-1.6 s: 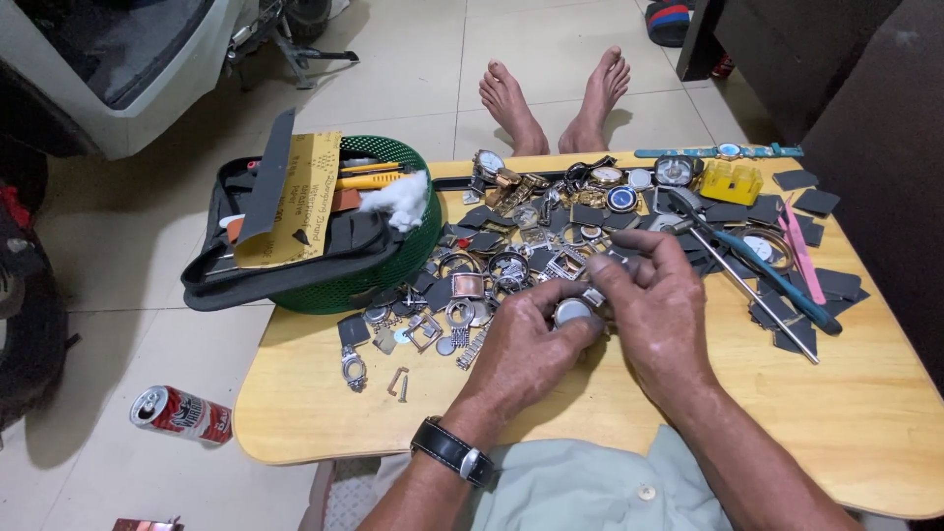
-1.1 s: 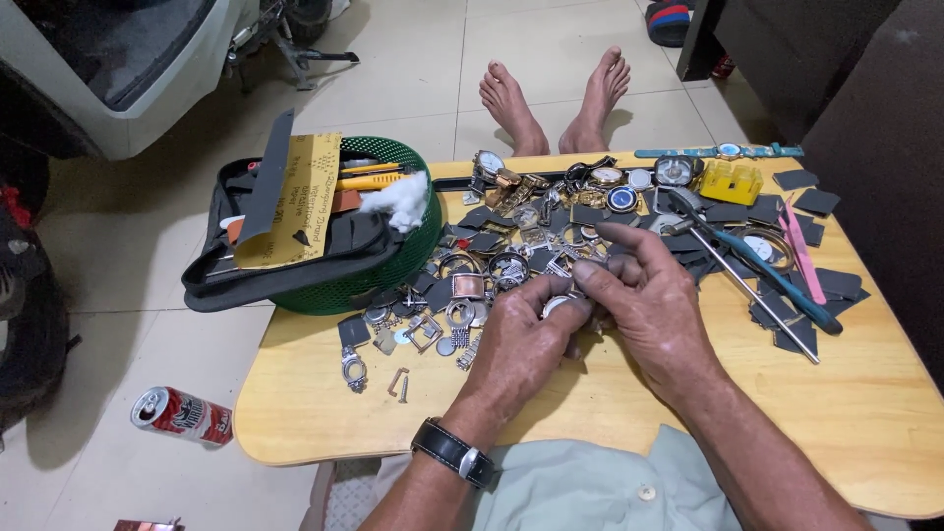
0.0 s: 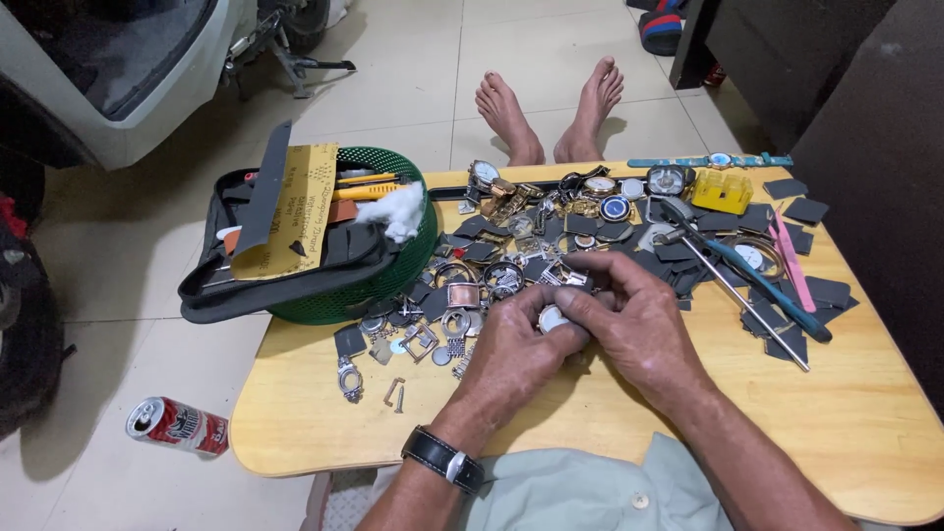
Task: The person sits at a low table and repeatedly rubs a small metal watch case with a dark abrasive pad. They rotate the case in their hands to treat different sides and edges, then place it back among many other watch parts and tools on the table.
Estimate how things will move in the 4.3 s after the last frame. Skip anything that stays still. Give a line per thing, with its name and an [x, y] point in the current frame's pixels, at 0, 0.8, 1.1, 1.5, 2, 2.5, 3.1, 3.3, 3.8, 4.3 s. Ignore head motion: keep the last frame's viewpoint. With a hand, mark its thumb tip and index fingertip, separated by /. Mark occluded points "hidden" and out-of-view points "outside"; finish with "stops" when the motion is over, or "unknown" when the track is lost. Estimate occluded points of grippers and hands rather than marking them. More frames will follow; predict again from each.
small dark abrasive pad: [572, 291] [573, 281] [575, 281] [585, 275] [593, 269] [589, 271] [590, 266] [592, 265] [578, 276] [582, 275]
left hand: [585, 337]/[587, 308] [584, 333]/[585, 306] [585, 336]/[588, 311] [581, 345]/[590, 316] [586, 342]/[590, 319] [582, 335]/[595, 321] [585, 332]/[598, 323] [582, 332]/[599, 324] [577, 324]/[594, 327] [575, 317]/[591, 332]
right hand: [552, 300]/[566, 262] [555, 292]/[564, 257] [560, 284]/[577, 249] [574, 277]/[588, 252] [584, 269]/[595, 248] [577, 275]/[583, 256] [580, 269]/[585, 253] [583, 268]/[586, 250] [563, 281]/[583, 246] [568, 277]/[583, 248]

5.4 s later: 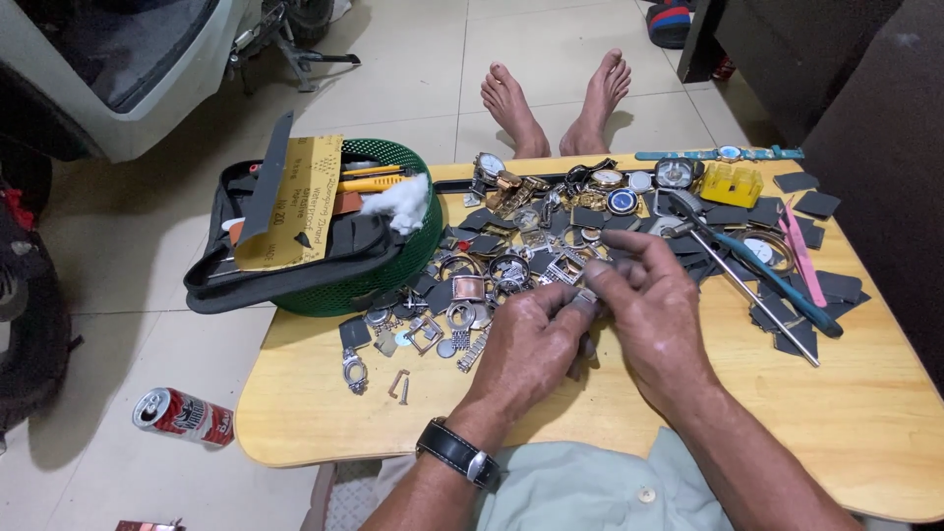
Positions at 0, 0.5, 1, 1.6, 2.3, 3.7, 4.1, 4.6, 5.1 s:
silver watch with metal link band: [575, 307] [556, 317] [553, 313] [560, 307] [564, 309] [568, 312] stops
small dark abrasive pad: [605, 264] [574, 276] [565, 276] [577, 276] [581, 273] [587, 269] [600, 257] stops
left hand: [584, 312]/[600, 325] [584, 323]/[597, 294] [574, 319]/[568, 257] [587, 323]/[580, 289] [589, 324]/[584, 290] [585, 325]/[588, 295] [584, 334]/[591, 305] [589, 338]/[589, 313] [588, 335]/[592, 314]
right hand: [597, 268]/[607, 236] [563, 292]/[560, 253] [561, 284]/[572, 244] [564, 282]/[572, 247] [570, 277]/[593, 243] [582, 272]/[602, 247] [593, 260]/[605, 243] [594, 268]/[608, 252] [590, 271]/[603, 251]

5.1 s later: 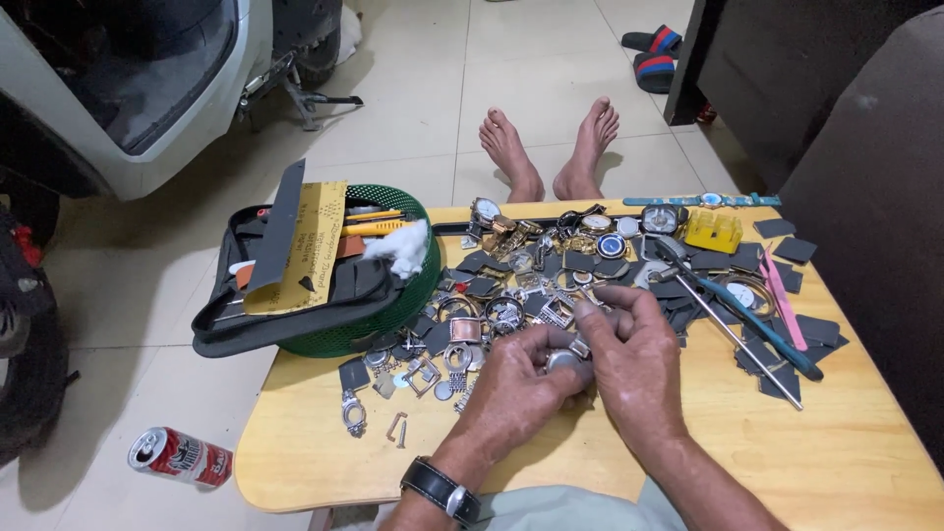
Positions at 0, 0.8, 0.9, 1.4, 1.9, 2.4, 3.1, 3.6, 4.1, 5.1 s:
small dark abrasive pad: [590, 305] [581, 310] [589, 303] [588, 308] [609, 295] [569, 312] [586, 305] [584, 302] [585, 304] [604, 293]
left hand: [582, 377]/[586, 355] [575, 351]/[585, 349] [579, 351]/[591, 359] [581, 360]/[589, 375] [584, 356]/[588, 367] [572, 346]/[579, 323] [575, 357]/[575, 328] [578, 361]/[584, 332] [579, 360]/[581, 331] [581, 355]/[561, 315]
right hand: [583, 314]/[596, 294] [571, 316]/[587, 292] [582, 308]/[597, 291] [580, 312]/[597, 293] [603, 298]/[615, 285] [566, 316]/[582, 303] [574, 310]/[577, 286] [576, 305]/[592, 290] [577, 307]/[594, 288] [596, 295]/[610, 282]

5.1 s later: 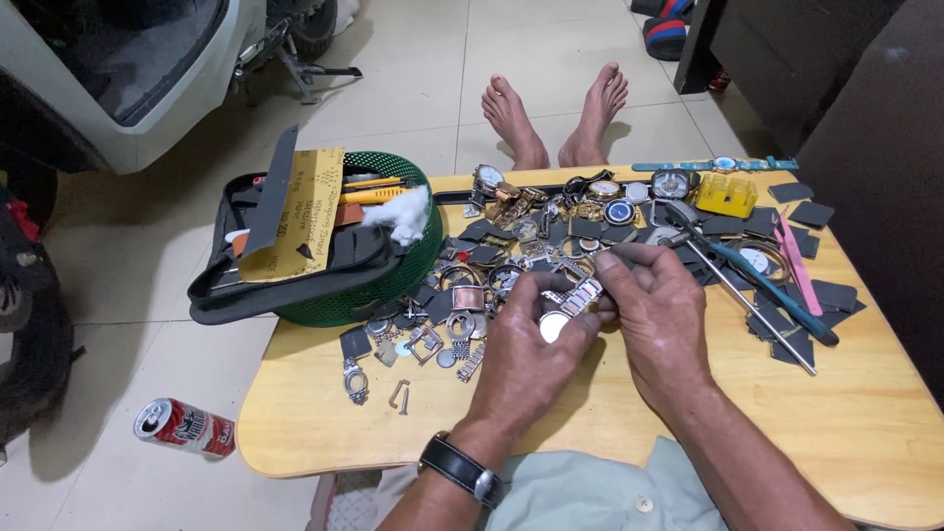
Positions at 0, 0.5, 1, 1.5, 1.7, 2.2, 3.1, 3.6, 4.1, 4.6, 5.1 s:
small dark abrasive pad: [609, 258] [587, 265] [573, 281] [583, 278] [592, 268] [584, 271] stops
left hand: [586, 320]/[566, 280] [555, 301]/[575, 312] [576, 321]/[580, 276] [593, 332]/[587, 305] [592, 329]/[589, 301] [590, 324]/[588, 301] [585, 321]/[580, 295] [583, 318]/[580, 289] [590, 326]/[582, 299] [589, 330]/[589, 308] [583, 328]/[588, 311]
right hand: [602, 260]/[615, 248] [585, 264]/[593, 256] [564, 289]/[580, 255] [571, 286]/[572, 259] [582, 272]/[594, 252] [571, 273]/[588, 251] [577, 268]/[587, 255] [572, 274]/[586, 270] [578, 269]/[591, 262] [576, 268]/[598, 276] [577, 266]/[605, 275]

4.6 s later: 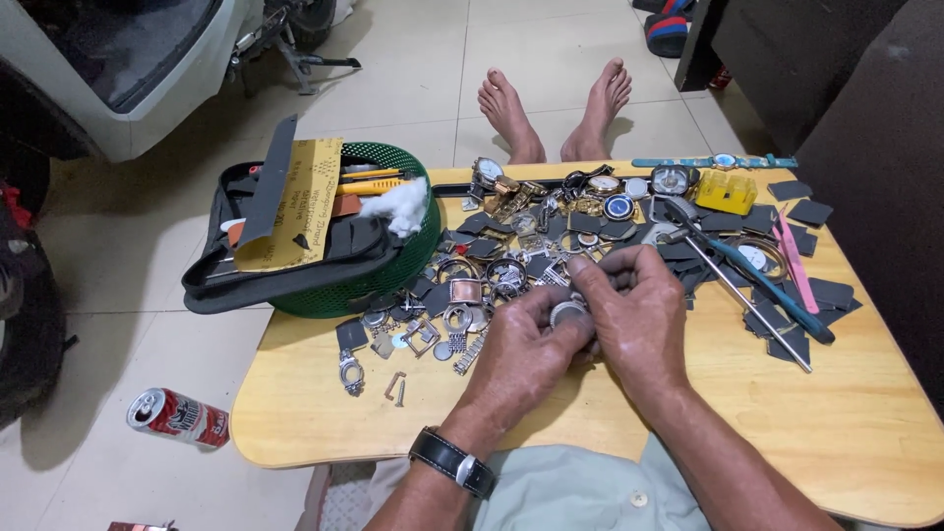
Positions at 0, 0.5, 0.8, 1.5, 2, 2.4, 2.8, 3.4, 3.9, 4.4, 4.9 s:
silver watch with metal link band: [568, 314] [562, 312] [558, 309] [555, 310] [561, 310] [565, 314] [562, 318] [566, 318] [560, 331] [561, 335] [587, 305]
small dark abrasive pad: [581, 261] [579, 263] [577, 266] [573, 274] [587, 270] [587, 264] [575, 276] [590, 267] [575, 277] [569, 281] [612, 262]
left hand: [587, 325]/[588, 303] [581, 324]/[586, 306] [571, 315]/[577, 304] [570, 309]/[580, 302] [572, 312]/[581, 302] [575, 322]/[586, 306] [567, 315]/[580, 300] [564, 319]/[581, 303] [557, 298]/[573, 291] [562, 305]/[579, 293] [580, 318]/[570, 293]
right hand: [575, 263]/[597, 272] [576, 261]/[604, 270] [573, 267]/[589, 273] [571, 280]/[581, 274] [580, 277]/[589, 279] [584, 266]/[595, 274] [580, 273]/[589, 281] [587, 269]/[602, 265] [568, 281]/[580, 276] [565, 282]/[575, 272] [603, 263]/[617, 248]

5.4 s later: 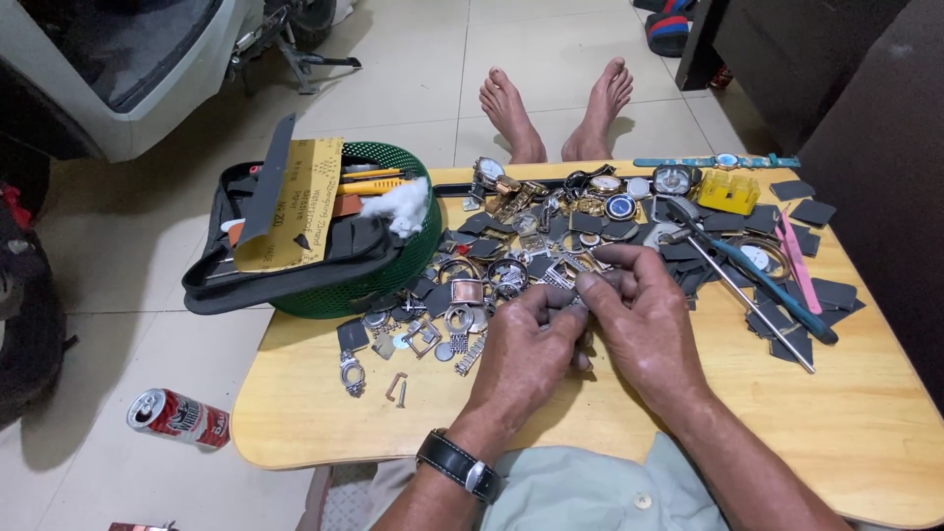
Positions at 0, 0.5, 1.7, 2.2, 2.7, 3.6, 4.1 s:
silver watch with metal link band: [578, 310] [580, 310] [567, 335] [582, 321] [587, 316] [583, 324] [583, 306]
small dark abrasive pad: [590, 277] [616, 254] [575, 275] [590, 274] [592, 267] [581, 275] [593, 265]
left hand: [578, 317]/[588, 311] [583, 329]/[572, 308] [561, 308]/[586, 296] [568, 314]/[584, 311] stops
right hand: [585, 282]/[601, 255] [613, 263]/[610, 251] [574, 285]/[582, 272] [584, 276]/[594, 262] [584, 271]/[588, 255] [575, 280]/[572, 257] [585, 269]/[606, 239]

